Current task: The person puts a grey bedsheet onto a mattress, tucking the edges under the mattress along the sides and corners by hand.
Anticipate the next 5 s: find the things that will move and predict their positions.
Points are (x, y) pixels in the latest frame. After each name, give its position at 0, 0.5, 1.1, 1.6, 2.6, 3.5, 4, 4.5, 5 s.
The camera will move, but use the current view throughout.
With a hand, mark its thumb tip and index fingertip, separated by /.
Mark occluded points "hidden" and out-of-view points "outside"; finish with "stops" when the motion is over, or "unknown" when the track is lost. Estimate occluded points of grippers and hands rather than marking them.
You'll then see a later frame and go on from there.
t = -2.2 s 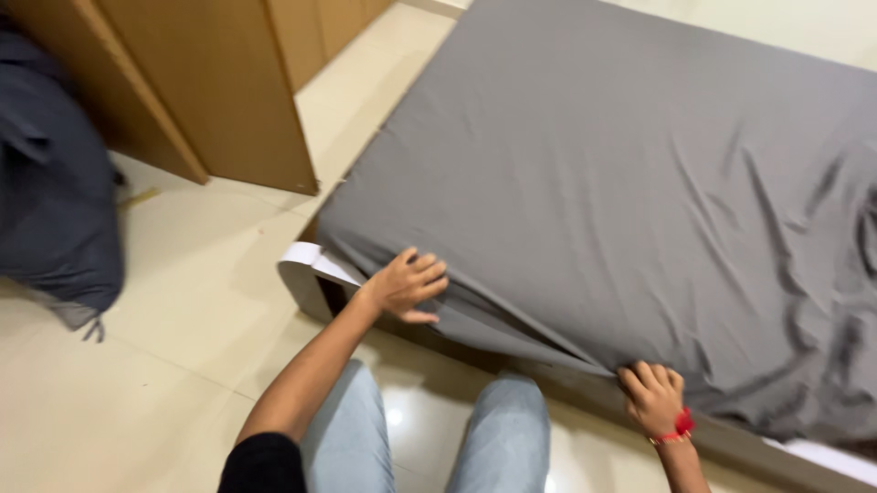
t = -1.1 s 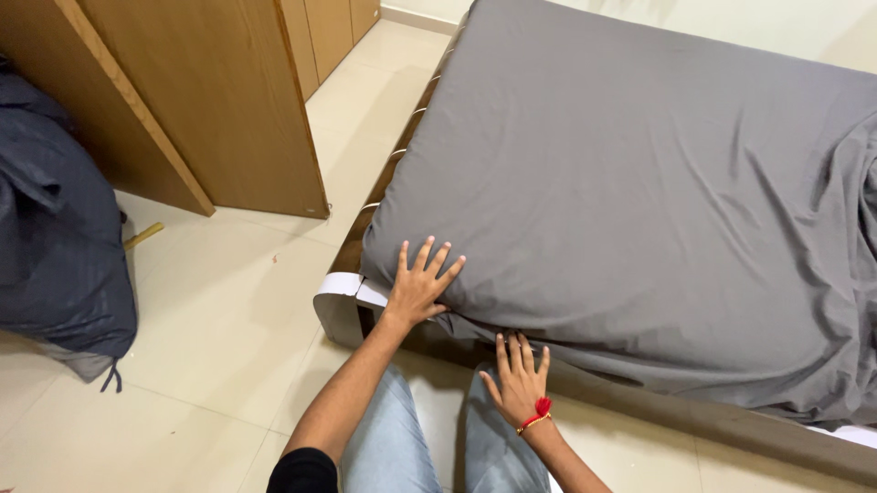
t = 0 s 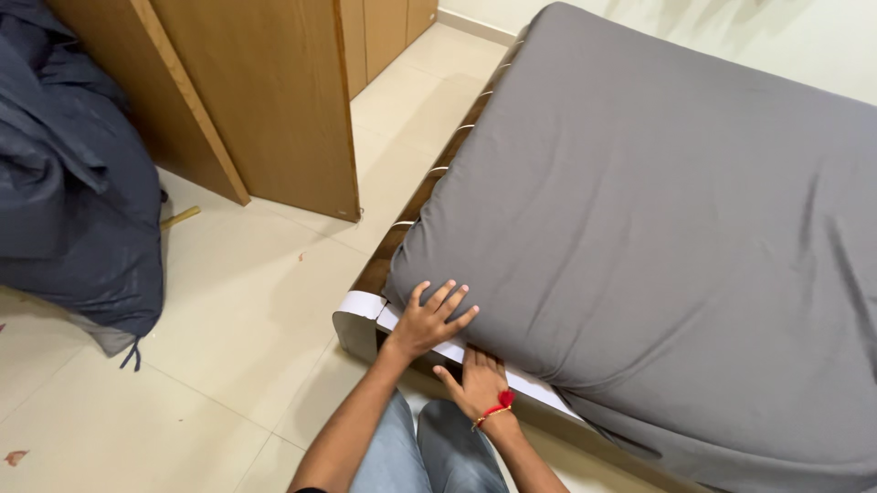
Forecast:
grey bedsheet: (678, 240) (662, 241) (651, 240) (674, 233) (703, 246) (732, 257) (733, 262) (729, 261) (749, 262)
left hand: (459, 318)/(476, 305) (401, 307)/(385, 271) (384, 306)/(381, 296) (409, 285)/(401, 256) (589, 342)/(575, 286) (625, 370)/(620, 315) (628, 375)/(621, 317) (627, 373)/(621, 315) (622, 393)/(632, 333)
right hand: (438, 367)/(470, 339) (394, 377)/(426, 331) (384, 368)/(422, 325) (455, 334)/(464, 315) (624, 358)/(666, 338) (763, 421)/(801, 432) (776, 422)/(789, 433) (851, 459)/(846, 474) (798, 465)/(819, 463)

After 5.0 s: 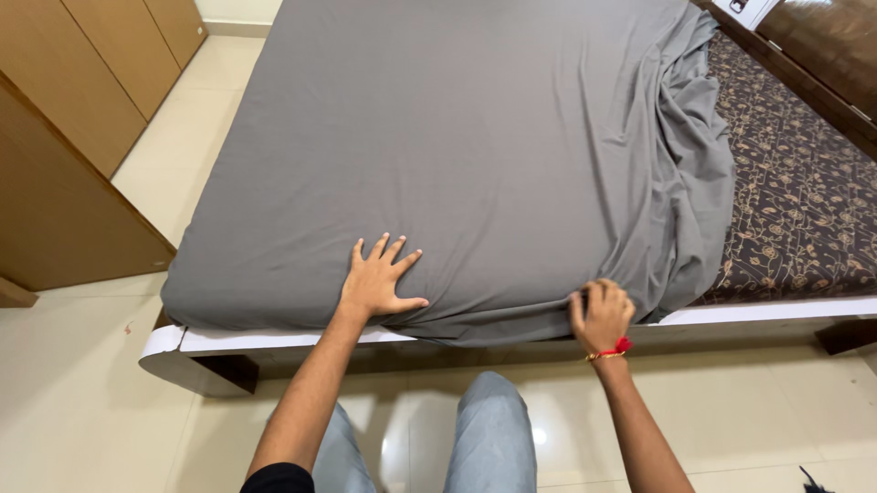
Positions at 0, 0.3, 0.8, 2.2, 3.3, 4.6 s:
grey bedsheet: (473, 151) (476, 149) (480, 151) (469, 158) (455, 157) (450, 166)
left hand: (426, 305)/(418, 250) (424, 316)/(419, 254) (426, 317)/(424, 259) (425, 329)/(433, 272) (422, 294)/(436, 271) (342, 330)/(339, 334)
right hand: (573, 293)/(585, 285) (540, 341)/(533, 334) (524, 361)/(519, 343) (527, 347)/(539, 322) (463, 332)/(486, 321) (381, 347)/(379, 327)

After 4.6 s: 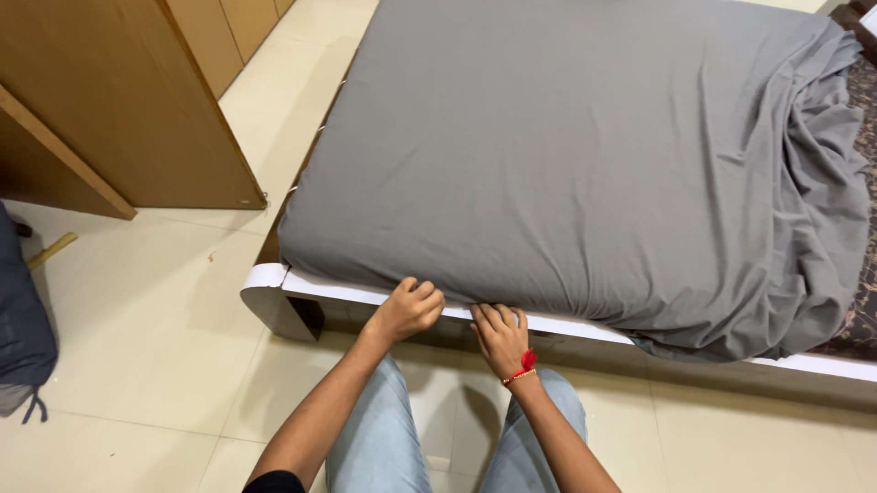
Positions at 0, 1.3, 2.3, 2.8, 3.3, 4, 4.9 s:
grey bedsheet: (582, 157) (576, 150) (554, 147) (546, 145) (545, 145) (540, 153) (539, 142)
left hand: (436, 301)/(432, 303) (439, 328)/(436, 295) (360, 291)/(355, 294) (326, 293)/(330, 284) (318, 285)/(318, 280) (303, 286)/(300, 288) (277, 259)/(276, 254)
right hand: (473, 325)/(475, 305) (449, 330)/(463, 298) (410, 329)/(417, 298) (383, 342)/(389, 291) (380, 347)/(389, 292) (381, 337)/(382, 298) (346, 325)/(354, 288)

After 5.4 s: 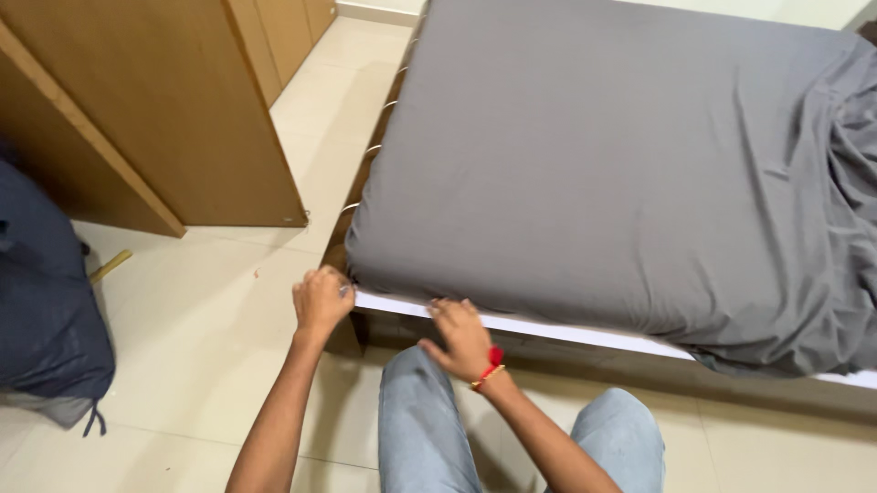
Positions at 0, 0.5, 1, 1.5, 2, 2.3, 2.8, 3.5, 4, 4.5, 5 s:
grey bedsheet: (623, 171) (640, 177) (657, 170) (649, 171) (649, 173) (649, 173) (657, 167) (609, 164) (623, 154) (669, 138) (637, 150)
left hand: (350, 289)/(345, 289) (477, 266)/(468, 234) (509, 269)/(487, 232) (574, 287)/(553, 243) (575, 286)/(554, 244) (573, 288)/(553, 243) (600, 290)/(576, 247) (719, 270)/(699, 234) (761, 277)/(746, 244) (763, 272)/(751, 240) (762, 269)/(749, 237)
right hand: (423, 338)/(433, 302) (598, 284)/(630, 268) (699, 286)/(721, 272) (719, 276)/(725, 285) (752, 276)/(760, 284) (761, 279)/(766, 288) (770, 277)/(785, 275) (784, 285)/(774, 278) (851, 297)/(870, 282) outside outside

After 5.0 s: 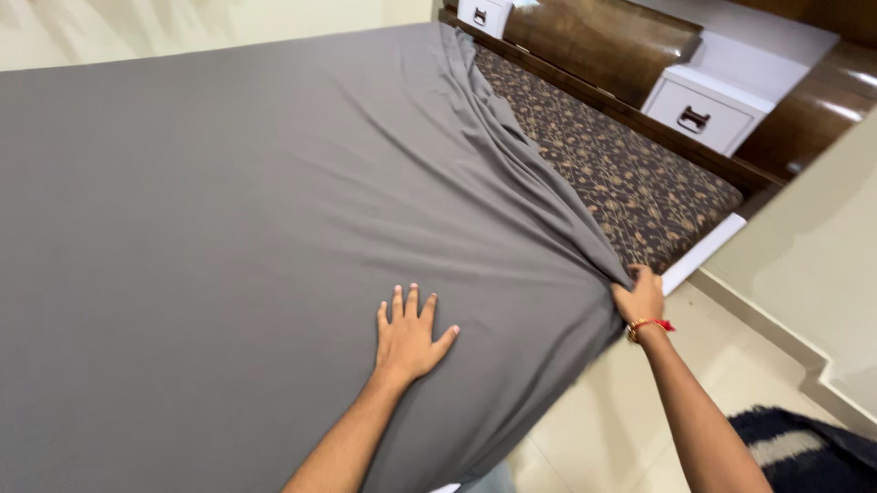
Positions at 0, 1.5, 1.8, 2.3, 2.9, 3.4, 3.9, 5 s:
grey bedsheet: (288, 233) (366, 219) (365, 188) (385, 177) (418, 193) (426, 203) (442, 205) (459, 210)
left hand: (455, 329)/(429, 294) (496, 283)/(470, 274) (534, 246)/(521, 243) (531, 252)/(525, 246) (554, 254)/(540, 245) (559, 259)/(543, 248) (559, 260)/(544, 250) (564, 265)/(547, 240)
right hand: (615, 283)/(628, 266) (589, 272)/(592, 251) (582, 242)/(598, 231) (656, 231)/(653, 226) (650, 253)/(656, 244) (677, 269)/(690, 251) (712, 244)/(711, 229) (688, 215)/(692, 212)

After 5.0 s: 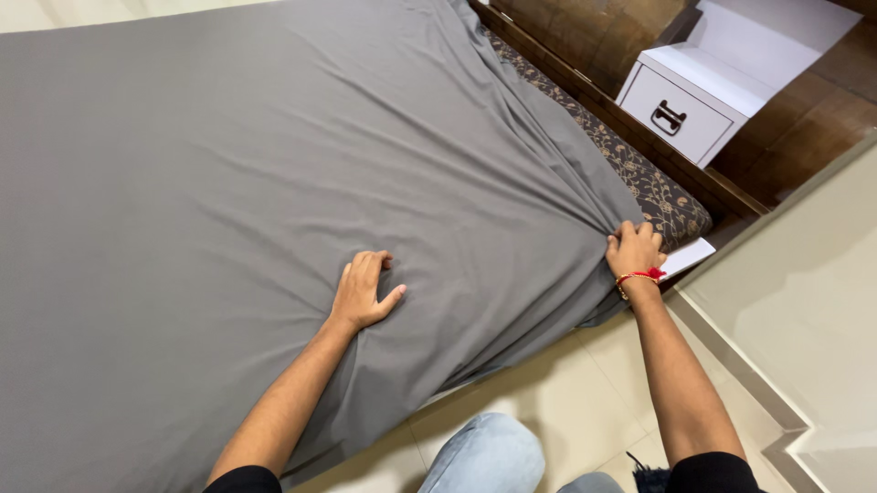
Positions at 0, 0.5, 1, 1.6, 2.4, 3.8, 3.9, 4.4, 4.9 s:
grey bedsheet: (302, 212) (318, 203) (315, 199) (272, 240) (274, 245) (195, 282) (198, 276) stops
left hand: (402, 287)/(390, 257) (401, 288)/(389, 259) (400, 285)/(390, 257) (401, 283)/(387, 280) (439, 391)/(443, 375) (412, 398)/(417, 390) (395, 432)/(397, 423) (398, 429)/(398, 421) (387, 428)/(388, 415)
right hand: (610, 238)/(618, 235) (652, 241)/(662, 238) (656, 244)/(654, 223) (510, 362)/(518, 336) (581, 321)/(573, 314) (504, 356)/(498, 352) (509, 362)/(506, 358) (527, 363)/(521, 358) (418, 429)/(412, 397)

